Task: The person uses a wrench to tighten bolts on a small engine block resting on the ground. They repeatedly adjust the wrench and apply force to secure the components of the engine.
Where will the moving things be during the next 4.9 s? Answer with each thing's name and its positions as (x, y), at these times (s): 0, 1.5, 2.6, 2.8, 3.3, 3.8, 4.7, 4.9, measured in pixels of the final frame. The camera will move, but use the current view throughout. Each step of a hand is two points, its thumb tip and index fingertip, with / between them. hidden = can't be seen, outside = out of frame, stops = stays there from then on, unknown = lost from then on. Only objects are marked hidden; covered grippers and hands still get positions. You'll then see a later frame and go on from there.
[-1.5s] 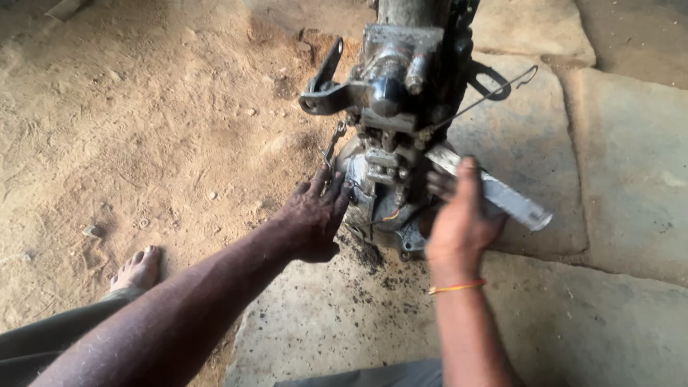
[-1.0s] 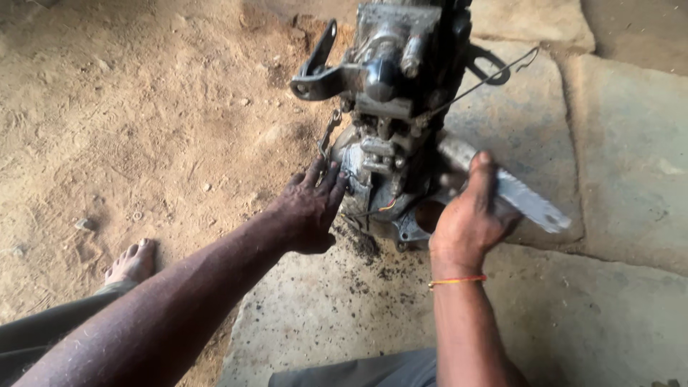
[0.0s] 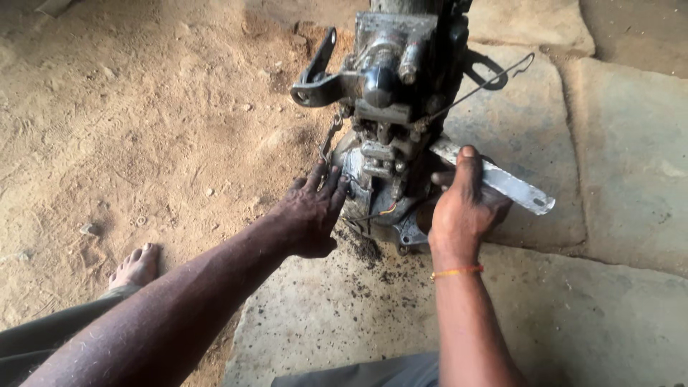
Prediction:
flat metal scraper blade: (495, 177) (451, 194) (479, 183) (474, 176) (479, 185) (470, 185) (476, 204) (466, 204)
right hand: (474, 146)/(477, 147) (434, 165)/(435, 165) (457, 160)/(474, 175) (452, 163)/(447, 170) (448, 173)/(454, 174) (442, 168)/(453, 197) (450, 185)/(445, 192) (441, 189)/(437, 192)

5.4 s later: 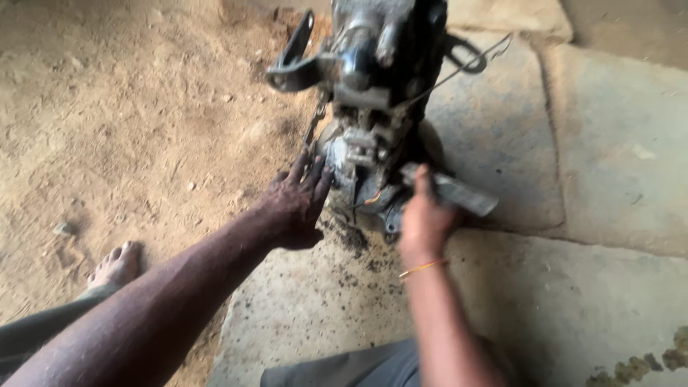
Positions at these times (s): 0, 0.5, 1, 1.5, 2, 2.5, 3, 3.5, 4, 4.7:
flat metal scraper blade: (449, 189) (440, 187) (412, 175) (406, 163) (466, 167) (443, 170) (410, 186) (405, 183) (353, 212) (362, 269)
left hand: (317, 232)/(327, 165) (315, 233)/(325, 166) (318, 232)/(329, 163) (316, 227)/(328, 163) (320, 228)/(331, 164) (316, 225)/(331, 163) (317, 227)/(330, 159) (331, 207)/(321, 162) (337, 234)/(338, 246) (341, 292)/(348, 277)
right hand: (428, 159)/(451, 162) (414, 174)/(414, 168) (393, 161)/(395, 162) (380, 162)/(389, 164) (425, 183)/(436, 187) (413, 194)/(419, 190) (385, 212)/(411, 199) (382, 204)/(386, 197) (392, 175)/(393, 180) (399, 170)/(400, 174)

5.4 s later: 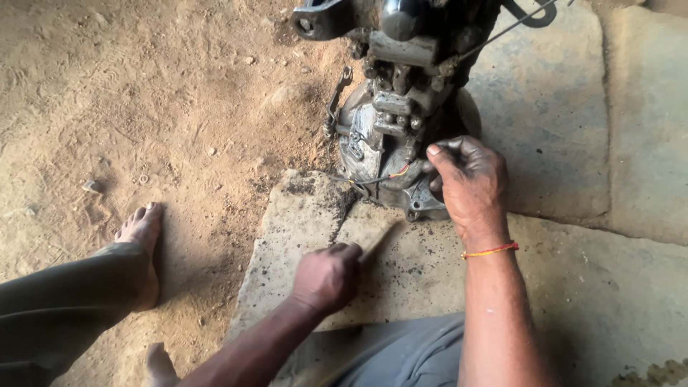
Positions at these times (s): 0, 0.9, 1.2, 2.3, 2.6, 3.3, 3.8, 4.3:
flat metal scraper blade: (372, 250) (336, 248) (275, 202) (286, 209) (249, 183) (328, 218) (321, 203) (295, 215)
left hand: (353, 255)/(357, 258) (316, 255)/(322, 261) (271, 216)/(273, 219) (270, 211)/(272, 221) (239, 193)/(243, 203) (313, 228)/(318, 222) (299, 206)/(324, 197) (270, 221)/(290, 208)

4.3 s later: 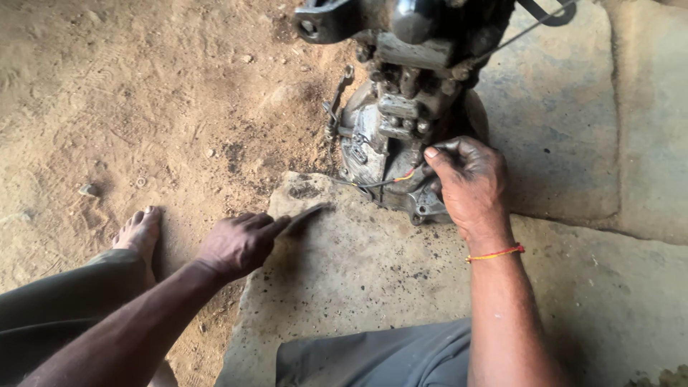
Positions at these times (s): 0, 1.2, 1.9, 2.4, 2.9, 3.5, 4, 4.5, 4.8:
flat metal scraper blade: (295, 220) (275, 198) (282, 199) (233, 194) (258, 192) (333, 172) (337, 161) (339, 152) (340, 152)
left hand: (269, 227)/(289, 213) (258, 215)/(273, 205) (271, 206)/(281, 194) (233, 211)/(240, 203) (253, 210)/(255, 200) (320, 195)/(315, 197) (327, 171)/(329, 169) (332, 150)/(327, 185) (326, 158)/(323, 174)

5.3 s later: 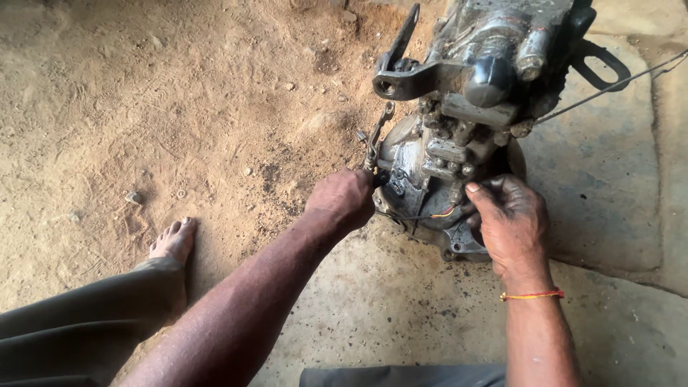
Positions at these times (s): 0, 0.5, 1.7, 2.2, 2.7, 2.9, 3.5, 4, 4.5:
flat metal scraper blade: (376, 181) (376, 180) (377, 188) (371, 176) (378, 188) (368, 199) (373, 197) stops
left hand: (361, 185)/(366, 189) (363, 187)/(362, 197) (375, 191)/(371, 206) (367, 180)/(367, 179) (374, 184)/(367, 200) (365, 198)/(370, 199) (379, 186)/(376, 205) (383, 192)/(384, 203) (379, 200)/(371, 207)

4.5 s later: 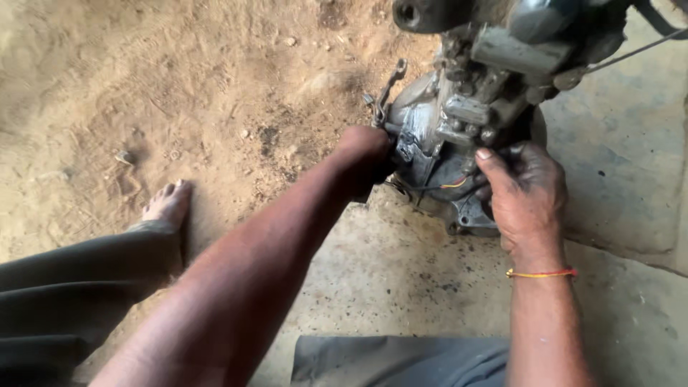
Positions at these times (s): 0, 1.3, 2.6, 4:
flat metal scraper blade: (378, 172) (385, 148) (383, 150) (389, 141)
left hand: (382, 171)/(373, 177) (385, 142)/(375, 153) (378, 147)/(373, 160) (380, 150)/(378, 149)
right hand: (482, 155)/(488, 159) (484, 152)/(488, 135) (484, 154)/(490, 148) (489, 156)/(493, 152)

